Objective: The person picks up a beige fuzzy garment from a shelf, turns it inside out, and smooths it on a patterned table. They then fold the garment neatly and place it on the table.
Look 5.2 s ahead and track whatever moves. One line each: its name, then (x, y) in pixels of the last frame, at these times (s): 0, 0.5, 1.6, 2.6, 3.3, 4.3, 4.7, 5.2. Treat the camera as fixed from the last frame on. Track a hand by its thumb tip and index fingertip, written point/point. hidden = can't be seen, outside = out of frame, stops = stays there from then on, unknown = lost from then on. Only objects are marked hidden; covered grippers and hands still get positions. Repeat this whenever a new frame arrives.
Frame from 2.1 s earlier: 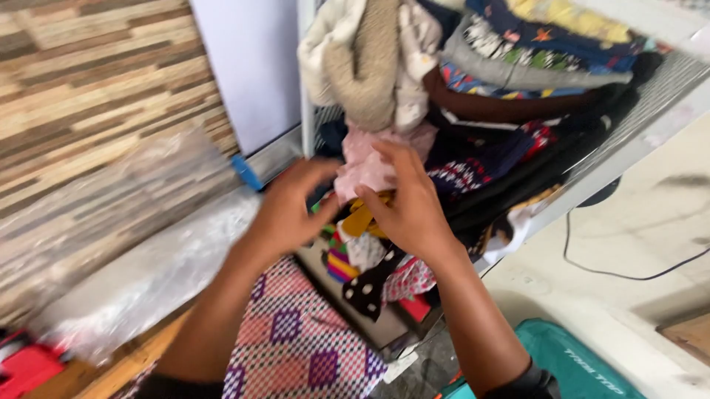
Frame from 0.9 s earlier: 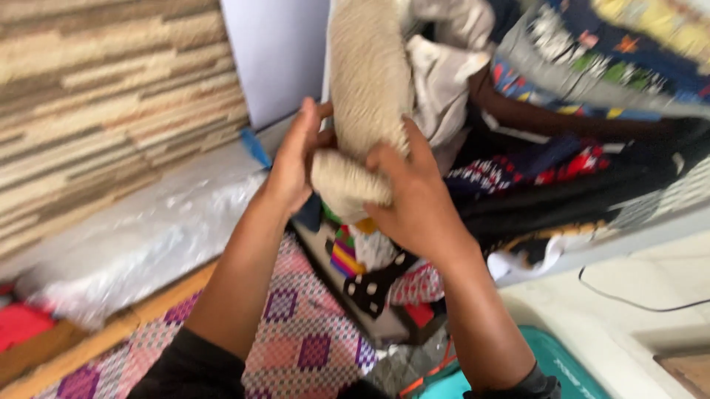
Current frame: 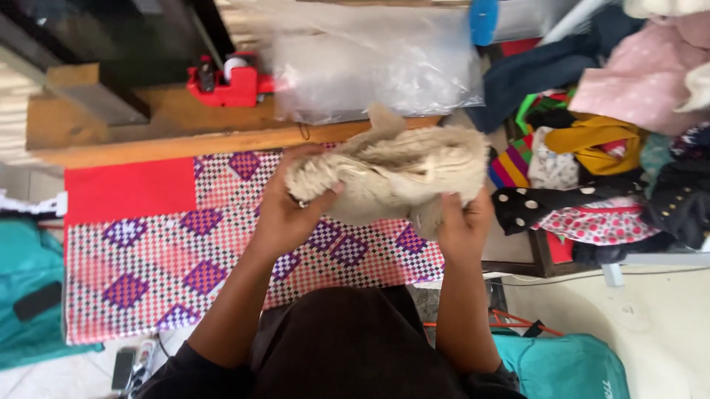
beige fuzzy vest: (388, 172) (406, 198) (340, 205) (347, 213) (341, 221) (349, 214) (343, 217) (346, 231)
left hand: (336, 189)/(319, 150) (362, 207)/(346, 182) (346, 210)/(349, 205) (350, 218)/(352, 219) (345, 217)/(350, 221) (347, 222)/(344, 205) (347, 206)/(350, 208) (350, 218)/(348, 216)
right hand: (447, 189)/(448, 171) (441, 204)/(442, 197) (357, 218)/(360, 195) (356, 225)/(357, 208) (359, 225)/(361, 212) (384, 205)/(385, 196) (368, 216)/(365, 195) (355, 225)/(354, 213)

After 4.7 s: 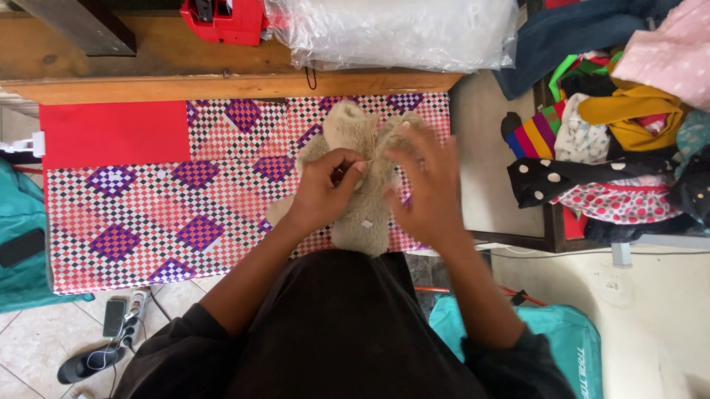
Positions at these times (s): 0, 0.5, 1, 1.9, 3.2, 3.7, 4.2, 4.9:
beige fuzzy vest: (361, 177) (361, 193) (357, 183) (357, 193) (354, 198) (365, 192) stops
left hand: (361, 166)/(365, 168) (364, 179)/(363, 176) (335, 153)/(340, 156) (354, 176)/(346, 160) (345, 163)/(350, 153) (359, 208)/(368, 171) (358, 192)/(372, 173) (356, 190)/(379, 175)
right hand: (386, 178)/(385, 155) (368, 187)/(368, 174) (359, 185)/(359, 174) (371, 188)/(381, 167) (364, 184)/(362, 174) (365, 187)/(370, 183) (364, 191)/(375, 182) (377, 209)/(388, 183)

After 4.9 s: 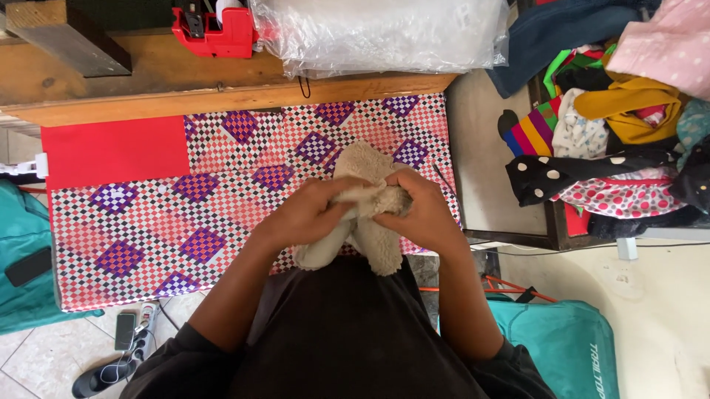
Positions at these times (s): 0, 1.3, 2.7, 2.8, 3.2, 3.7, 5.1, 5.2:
beige fuzzy vest: (362, 205) (349, 210) (352, 203) (360, 197) (365, 185) (339, 154) (329, 178) (332, 184)
left hand: (351, 199)/(374, 183) (350, 190)/(353, 192) (324, 199)/(320, 166) (307, 189)/(304, 171) (322, 195)/(325, 185) (288, 134)/(339, 129) (350, 202)/(353, 173) (338, 207)/(348, 167)
right hand: (374, 217)/(384, 191) (360, 195)/(363, 190) (414, 179)/(418, 176) (431, 174)/(433, 171) (442, 162)/(443, 143) (430, 186)/(423, 172) (397, 168)/(383, 160) (395, 171)/(376, 169)

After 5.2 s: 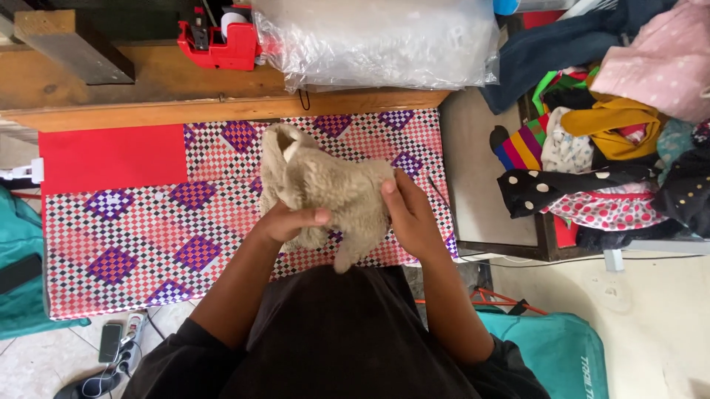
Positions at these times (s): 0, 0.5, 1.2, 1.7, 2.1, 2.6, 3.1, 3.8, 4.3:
beige fuzzy vest: (330, 191) (329, 186) (328, 191) (335, 190) (335, 201) (356, 181) (355, 196) (362, 181) (357, 164)
left hand: (334, 213)/(345, 175) (314, 197)/(323, 177) (338, 210)/(343, 178) (336, 185)/(334, 148) (348, 209)/(358, 172) (366, 223)/(334, 186) (348, 171)/(355, 171) (362, 214)/(361, 196) (343, 183)/(349, 166)
right hand: (390, 179)/(372, 178) (388, 190)/(386, 197) (378, 185)/(385, 193) (379, 190)/(385, 193) (369, 186)/(373, 201) (412, 157)/(407, 173) (404, 171)/(403, 158) (402, 167)/(404, 166) (377, 206)/(385, 192)

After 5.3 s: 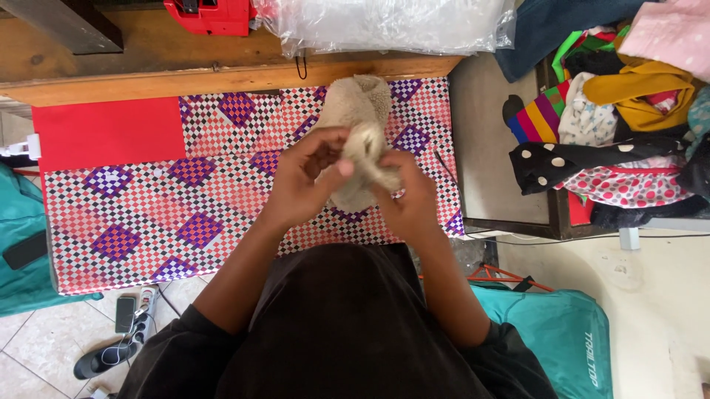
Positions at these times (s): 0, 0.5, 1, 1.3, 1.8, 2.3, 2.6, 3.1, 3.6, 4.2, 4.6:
beige fuzzy vest: (357, 142) (358, 144) (358, 152) (355, 166) (358, 148) (348, 163) (360, 161) (349, 150) (346, 150) (359, 156) (359, 158)
left hand: (356, 164)/(357, 134) (352, 163)/(356, 176) (347, 152)/(356, 168) (370, 186)/(370, 151) (362, 166)/(363, 130) (351, 152)/(341, 130) (357, 172)/(348, 161) (360, 184)/(359, 169) (359, 168)/(365, 165) (346, 162)/(350, 154) (325, 160)/(334, 137)
right hand: (373, 179)/(382, 164) (404, 152)/(448, 111) (372, 186)/(386, 163) (378, 176)/(382, 191) (367, 178)/(373, 160) (384, 167)/(379, 187) (411, 157)/(394, 173) (339, 248)/(374, 155) (337, 215)/(373, 153) (403, 174)/(409, 175) (414, 170)/(417, 169)

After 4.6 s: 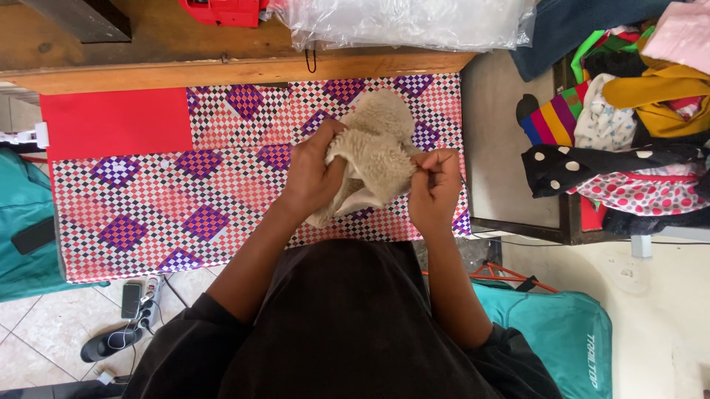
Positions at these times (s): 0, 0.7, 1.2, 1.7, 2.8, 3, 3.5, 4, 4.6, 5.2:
beige fuzzy vest: (369, 155) (368, 172) (356, 162) (350, 163) (380, 170) (370, 171) (378, 167) (367, 162) (387, 168) (378, 164)
left hand: (334, 157)/(345, 133) (315, 196)/(294, 165) (311, 155)/(322, 159) (316, 174)/(336, 173) (331, 171)/(327, 152) (330, 158)/(323, 160) (352, 174)/(321, 126) (314, 157)/(324, 141) (360, 167)/(331, 168) (361, 169)/(359, 169)
right hand: (425, 170)/(428, 168) (412, 177)/(421, 181) (412, 198)/(398, 166) (374, 177)/(369, 160) (424, 165)/(434, 143) (379, 187)/(393, 148) (412, 157)/(418, 142) (412, 160)/(405, 141) (400, 190)/(387, 172) (395, 166)/(408, 145)

